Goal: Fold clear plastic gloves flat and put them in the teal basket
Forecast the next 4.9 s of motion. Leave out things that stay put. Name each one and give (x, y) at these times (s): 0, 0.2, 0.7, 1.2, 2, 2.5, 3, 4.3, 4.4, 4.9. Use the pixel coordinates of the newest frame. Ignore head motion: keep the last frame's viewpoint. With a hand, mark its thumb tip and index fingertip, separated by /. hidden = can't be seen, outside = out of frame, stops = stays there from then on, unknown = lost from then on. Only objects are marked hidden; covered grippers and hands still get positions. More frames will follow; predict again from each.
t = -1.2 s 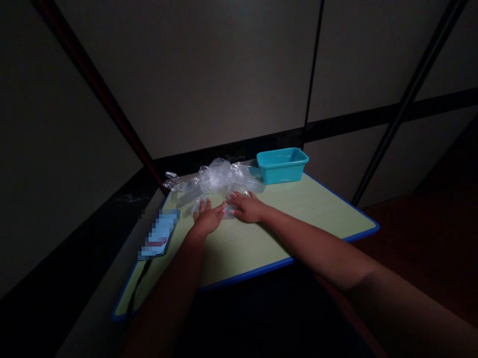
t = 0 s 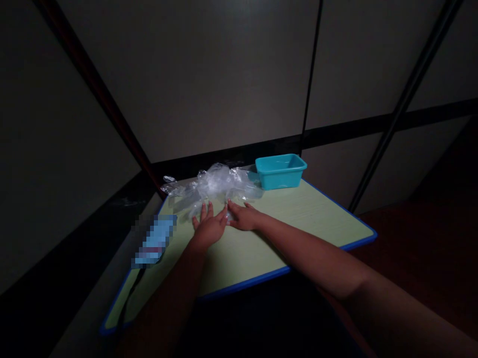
left hand: (225, 216)/(226, 206) (225, 216)/(226, 209) (216, 216)/(216, 208) (230, 217)/(229, 210) (226, 215)/(223, 205) stops
right hand: (226, 224)/(225, 200) (226, 224)/(225, 200) (229, 224)/(225, 202) (228, 223)/(226, 199) (227, 224)/(225, 202) (229, 224)/(226, 201) (233, 224)/(227, 204) (237, 219)/(229, 211) (238, 219)/(230, 209) (234, 225)/(227, 212)

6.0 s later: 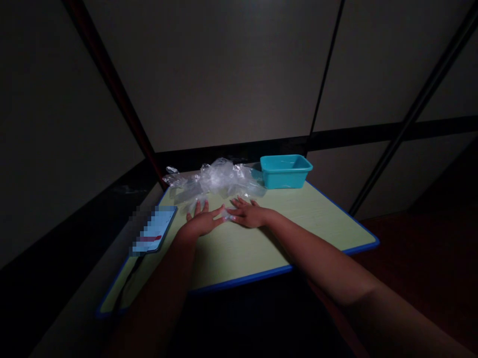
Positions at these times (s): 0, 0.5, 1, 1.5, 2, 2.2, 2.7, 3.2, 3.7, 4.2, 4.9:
right hand: (231, 219)/(227, 210) (242, 219)/(227, 211) (252, 222)/(232, 221) (230, 231)/(228, 207) (227, 224)/(225, 209) (228, 219)/(229, 205) (230, 220)/(231, 202) (231, 220)/(233, 205) (227, 213)/(225, 208) (238, 208)/(235, 202) (245, 199)/(242, 202)

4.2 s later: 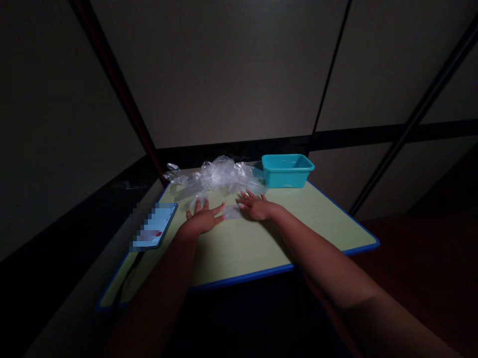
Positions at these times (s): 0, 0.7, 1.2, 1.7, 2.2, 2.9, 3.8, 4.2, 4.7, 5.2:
folded clear plastic glove: (232, 212) (233, 211) (234, 211) (234, 211) (233, 211) (232, 211) (231, 211) (230, 210) (231, 204) (229, 202)
right hand: (239, 206)/(236, 200) (246, 197)/(243, 200) (241, 201)/(241, 204) (241, 202)/(239, 203) (240, 201)/(240, 203) (237, 201)/(239, 204) (238, 206)/(237, 206) (236, 204)/(238, 203) (237, 197)/(239, 197) (236, 195)/(238, 194)

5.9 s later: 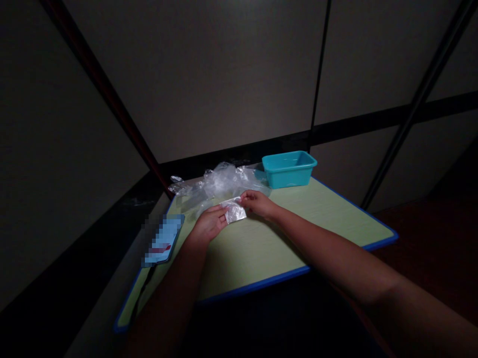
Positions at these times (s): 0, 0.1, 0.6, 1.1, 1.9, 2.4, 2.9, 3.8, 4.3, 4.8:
folded clear plastic glove: (235, 211) (236, 212) (237, 211) (240, 207) (308, 190) (310, 192) (337, 174) (279, 196) (276, 216) (275, 217)
teal plastic basket: (289, 169) (289, 169) (289, 169) (289, 169) (289, 169) (287, 168) (288, 181) (289, 216) stops
left hand: (229, 209)/(229, 204) (230, 210)/(230, 205) (228, 205)/(230, 203) (232, 206)/(234, 203) (242, 199)/(242, 200) (266, 155)/(267, 164) unknown
right hand: (236, 201)/(241, 202) (236, 201)/(241, 203) (236, 198)/(241, 203) (243, 193)/(245, 201) (313, 173)/(313, 183) (317, 177)/(316, 187) (355, 162)/(346, 176) (274, 179)/(280, 189) (273, 204)/(276, 209) (273, 210)/(278, 212)

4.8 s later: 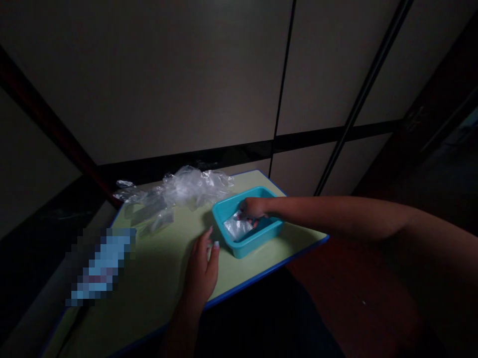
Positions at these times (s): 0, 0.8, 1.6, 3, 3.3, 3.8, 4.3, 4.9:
left hand: (215, 244)/(213, 228) (223, 252)/(218, 225) (226, 255)/(218, 228) (227, 259)/(223, 232) stops
right hand: (237, 220)/(242, 221) (241, 226)/(241, 225) (235, 226)/(244, 224) (244, 225)/(247, 228) (242, 225)/(247, 229) (244, 224)/(250, 223) (243, 234)/(235, 231) (252, 225)/(254, 225)

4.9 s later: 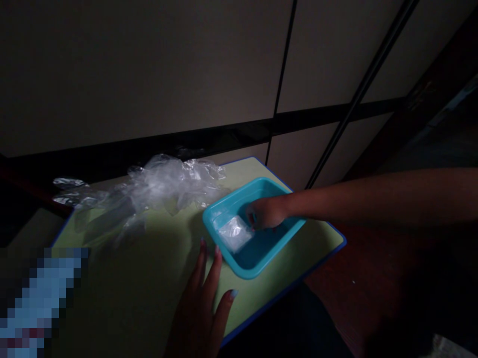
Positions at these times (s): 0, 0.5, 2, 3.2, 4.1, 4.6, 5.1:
right hand: (253, 232)/(254, 229) (244, 232)/(249, 232) (238, 223)/(230, 218) (239, 236)/(223, 244) (242, 229)/(234, 237) (243, 233)/(230, 241) (254, 235)/(247, 247)

